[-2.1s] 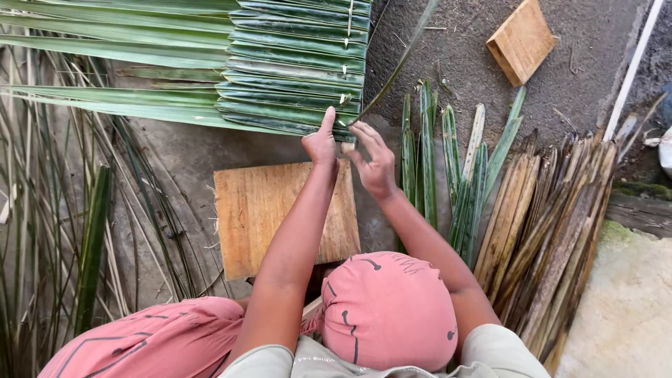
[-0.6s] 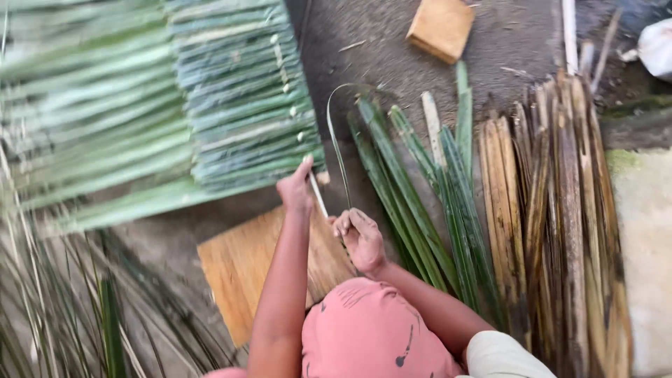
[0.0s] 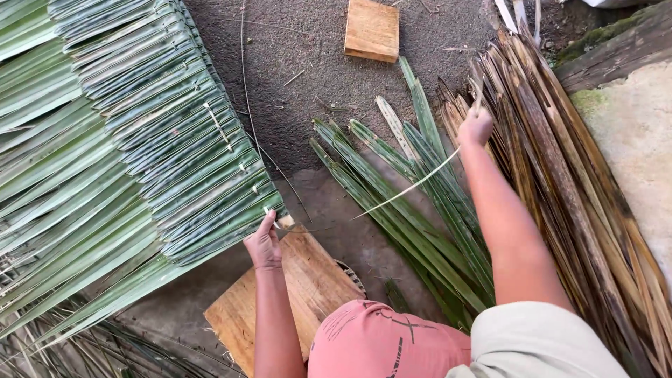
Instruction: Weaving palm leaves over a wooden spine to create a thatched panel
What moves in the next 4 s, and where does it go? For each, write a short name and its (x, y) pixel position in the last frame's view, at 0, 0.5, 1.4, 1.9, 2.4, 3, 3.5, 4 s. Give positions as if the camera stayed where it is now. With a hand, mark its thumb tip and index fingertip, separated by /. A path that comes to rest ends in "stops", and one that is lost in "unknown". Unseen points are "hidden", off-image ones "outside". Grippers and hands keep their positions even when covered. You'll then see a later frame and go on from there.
thin palm stitching strip: (410, 188) (443, 116) (348, 250) (339, 255) (362, 257) (355, 260) (365, 259) (367, 260)
green thatched palm panel: (136, 152) (159, 169) (186, 213) stops
left hand: (274, 214)/(259, 212) (277, 228)/(262, 225) (265, 205)/(265, 212) (257, 203)/(257, 209) stops
right hand: (468, 105)/(466, 112) (485, 47)/(485, 36) (312, 215)/(302, 206) (289, 209)/(281, 207) (279, 219)/(280, 213) (264, 214)/(269, 220) (269, 224)/(274, 216) (275, 221)/(281, 216)

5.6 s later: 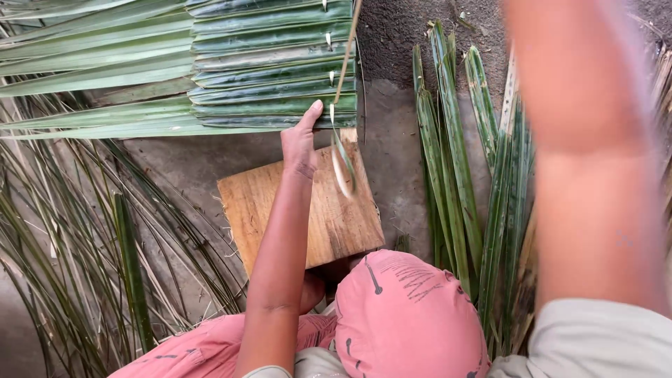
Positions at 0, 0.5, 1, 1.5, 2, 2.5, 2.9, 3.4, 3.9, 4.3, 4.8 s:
thin palm stitching strip: hidden (364, 61) (336, 91) (334, 61) (322, 68) (330, 55) (428, 51) (444, 122) (372, 117) (382, 148) (438, 194)
left hand: (316, 105)/(318, 106) (318, 106)/(320, 105) (314, 108)/(317, 109) (313, 110)/(319, 112) (342, 114)/(344, 113) (343, 120)/(340, 115) (310, 128)/(315, 147) (345, 102)/(354, 93) (327, 70)/(329, 51) (330, 69)/(340, 75) (321, 85)/(319, 83)

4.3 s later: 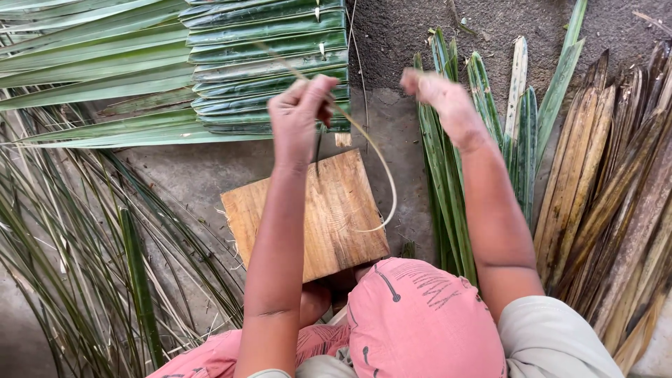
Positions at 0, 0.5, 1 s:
thin palm stitching strip: (378, 155) (434, 199) (410, 223)
left hand: (324, 79)/(335, 84) (315, 94)/(314, 92) (314, 93)/(308, 102)
right hand: (417, 86)/(394, 85) (365, 89)/(358, 87) (366, 96)/(372, 98)

